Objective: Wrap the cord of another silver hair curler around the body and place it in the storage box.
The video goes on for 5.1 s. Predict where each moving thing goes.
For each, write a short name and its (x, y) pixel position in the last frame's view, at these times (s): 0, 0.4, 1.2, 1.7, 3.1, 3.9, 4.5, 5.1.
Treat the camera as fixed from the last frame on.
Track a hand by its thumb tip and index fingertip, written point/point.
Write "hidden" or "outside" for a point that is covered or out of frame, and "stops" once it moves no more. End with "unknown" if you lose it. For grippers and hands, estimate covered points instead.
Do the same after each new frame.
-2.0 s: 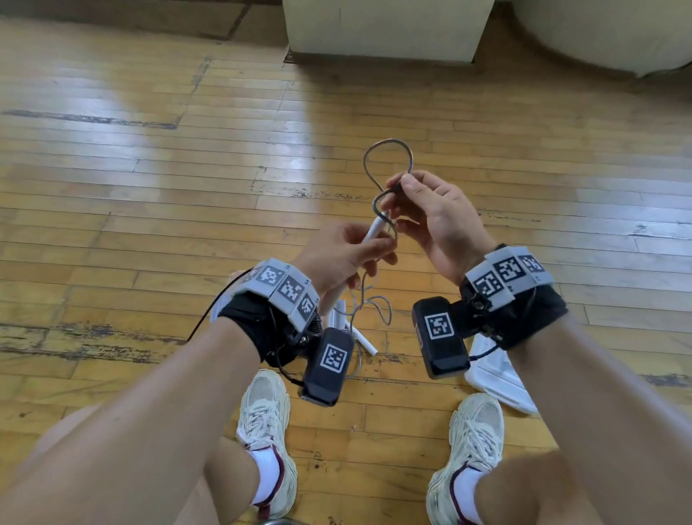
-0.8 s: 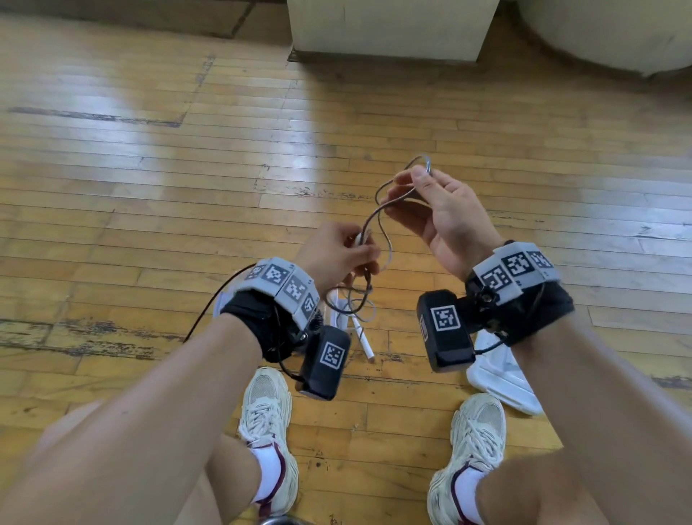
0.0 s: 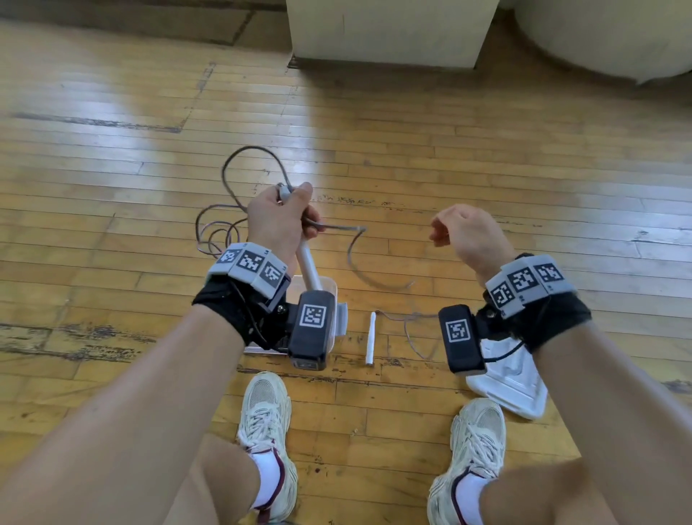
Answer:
silver-handled jump rope with gray cord: (303, 249) (326, 259) (366, 267) (322, 244) (361, 271) (356, 279) (339, 257) (360, 277)
left hand: (308, 188)/(307, 199) (337, 183)/(340, 206) (398, 232)/(399, 234) (319, 180)/(330, 187) (380, 247)/(381, 264) (399, 239)/(395, 259) (348, 189)/(355, 205) (392, 220)/(390, 251)
right hand: (438, 213)/(425, 228) (362, 244)/(355, 260) (412, 192)/(390, 191) (384, 245)/(380, 248) (435, 175)/(409, 180) (433, 176)/(419, 186) (362, 275)/(358, 285) (401, 211)/(387, 225)

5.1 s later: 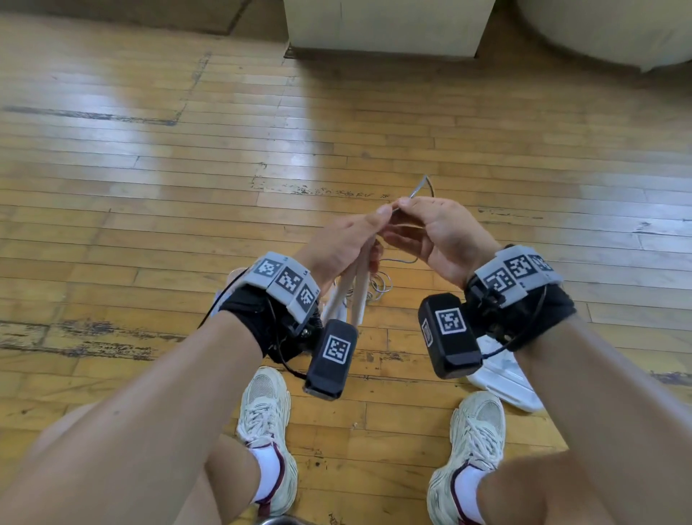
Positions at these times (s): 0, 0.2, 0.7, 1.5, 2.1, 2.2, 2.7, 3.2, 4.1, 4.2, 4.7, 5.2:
silver-handled jump rope with gray cord: (357, 271) (340, 268) (335, 257) (349, 235) (392, 251) (405, 260) (398, 297) (374, 282) (370, 239) (366, 242) (357, 269) (369, 276)
left hand: (389, 212)/(388, 244) (385, 222)/(377, 241) (354, 189)/(355, 208) (298, 163)/(316, 184) (362, 190)/(364, 209) (386, 221)/(374, 237) (401, 325)/(390, 292) (381, 303)/(362, 285) (342, 230)/(340, 221) (337, 226)/(337, 225) (346, 234)/(344, 249) (343, 239)/(347, 245)
right hand: (399, 203)/(384, 217) (397, 229)/(396, 218) (374, 220)/(366, 242) (366, 236)/(361, 245) (400, 281)/(406, 277) (413, 288)/(412, 279) (407, 307)/(404, 309) (397, 282)/(398, 249) (399, 235)/(387, 240) (391, 242)/(380, 245) (389, 249)/(380, 247) (377, 255)/(375, 281)

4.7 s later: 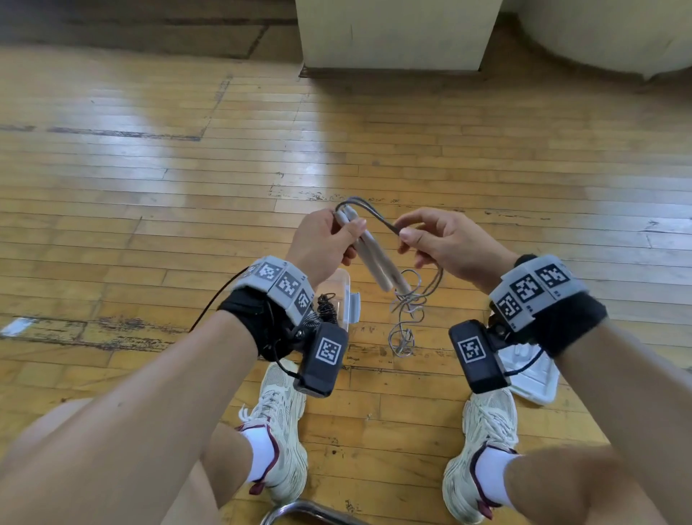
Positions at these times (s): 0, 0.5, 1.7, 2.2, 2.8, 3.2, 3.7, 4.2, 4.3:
silver-handled jump rope with gray cord: (372, 250) (383, 256) (382, 267) (380, 261) (393, 244) (383, 256) (369, 254) (360, 245) (360, 242)
left hand: (362, 220)/(360, 234) (360, 225)/(363, 230) (409, 253)/(399, 216) (391, 239)/(390, 251) (412, 246)/(403, 248) (404, 225)/(413, 250) (398, 225)/(395, 237) (393, 229)/(382, 248) (391, 220)/(382, 240)
right hand: (400, 232)/(392, 231) (389, 236)/(388, 259) (417, 212)/(405, 236) (440, 201)/(431, 217) (419, 230)/(415, 239) (431, 201)/(417, 215) (413, 209)/(409, 233) (448, 188)/(442, 208) (449, 189)/(442, 206)

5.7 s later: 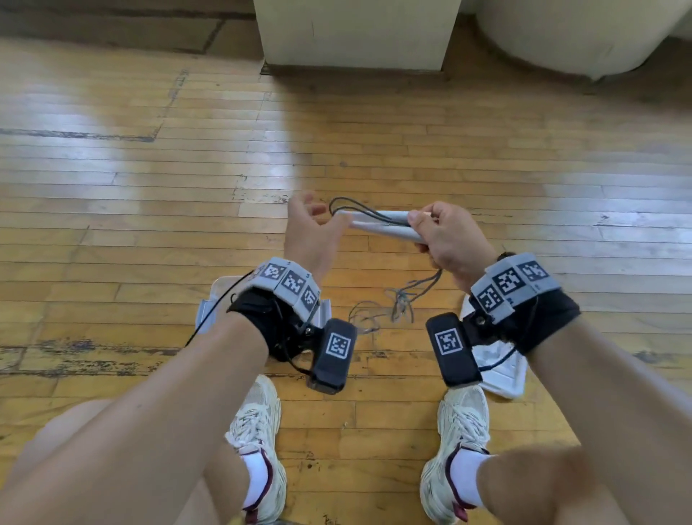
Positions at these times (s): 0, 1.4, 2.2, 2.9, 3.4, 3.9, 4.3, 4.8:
silver-handled jump rope with gray cord: (384, 223) (337, 263) (336, 270) (345, 271) (339, 269) (338, 269) (340, 258) (352, 284)
left hand: (349, 214)/(320, 195) (357, 270)/(342, 257) (364, 277)/(330, 270) (373, 285)/(354, 264) (361, 273)/(337, 271) (363, 273)/(336, 271) (364, 252)/(340, 267) (379, 299)/(354, 287)
right hand: (410, 212)/(409, 226) (371, 244)/(375, 262) (374, 249)/(378, 260) (388, 237)/(392, 248) (380, 243)/(384, 253) (382, 244)/(384, 252) (392, 234)/(386, 246) (389, 268)/(389, 271)

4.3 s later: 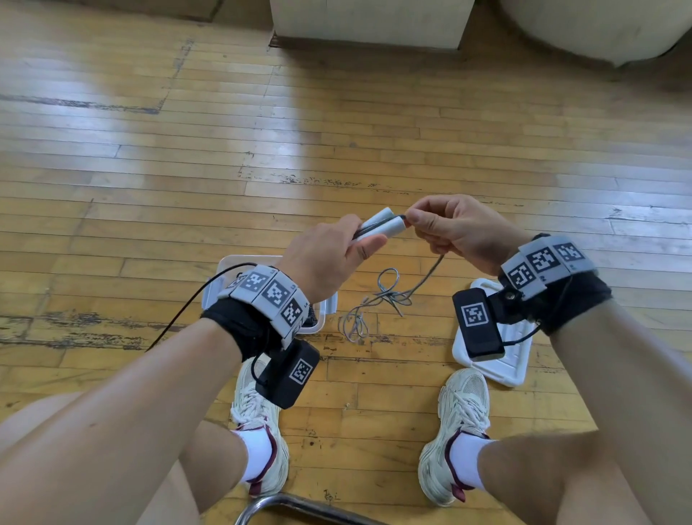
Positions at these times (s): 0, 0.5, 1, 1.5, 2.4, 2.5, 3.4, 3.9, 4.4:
silver-handled jump rope with gray cord: (357, 238) (367, 265) (357, 271) (347, 247) (365, 286) (357, 276) (352, 231) (351, 228) (373, 296)
left hand: (383, 233)/(356, 247) (396, 281)/(370, 269) (379, 266)/(353, 265) (374, 239)/(352, 244) (381, 296)/(366, 277) (374, 282)/(360, 267) (363, 198)/(372, 219) (366, 191)/(375, 231) (402, 299)/(393, 300)
right hand: (411, 216)/(404, 228) (405, 250)/(405, 254) (392, 225)/(390, 240) (390, 232)/(375, 247) (394, 233)/(394, 255) (387, 231)/(388, 259) (383, 219)/(372, 232) (393, 240)/(380, 229) (386, 281)/(379, 276)

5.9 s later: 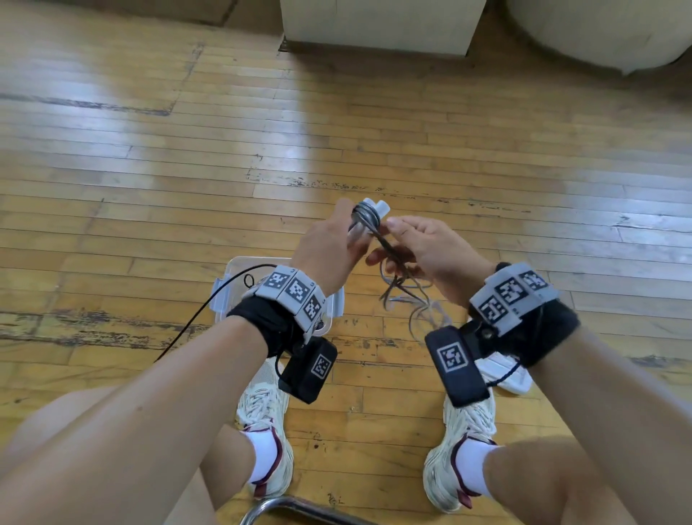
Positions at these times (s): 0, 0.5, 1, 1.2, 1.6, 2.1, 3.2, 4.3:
silver-handled jump rope with gray cord: (357, 232) (367, 231) (366, 234) (367, 235) (376, 241) (378, 227) (373, 226) (312, 196)
left hand: (370, 232)/(358, 216) (382, 229)/(374, 224) (373, 220)/(378, 231) (371, 212)/(385, 228) (397, 235)/(392, 241) (383, 232)/(365, 223) (374, 234)/(374, 206) (321, 197)/(314, 186)
right hand: (387, 226)/(372, 242) (397, 228)/(390, 237) (389, 225)/(390, 235) (387, 221)/(395, 227) (399, 218)/(398, 204) (397, 212)/(401, 207) (390, 226)/(374, 253) (440, 275)/(443, 246)

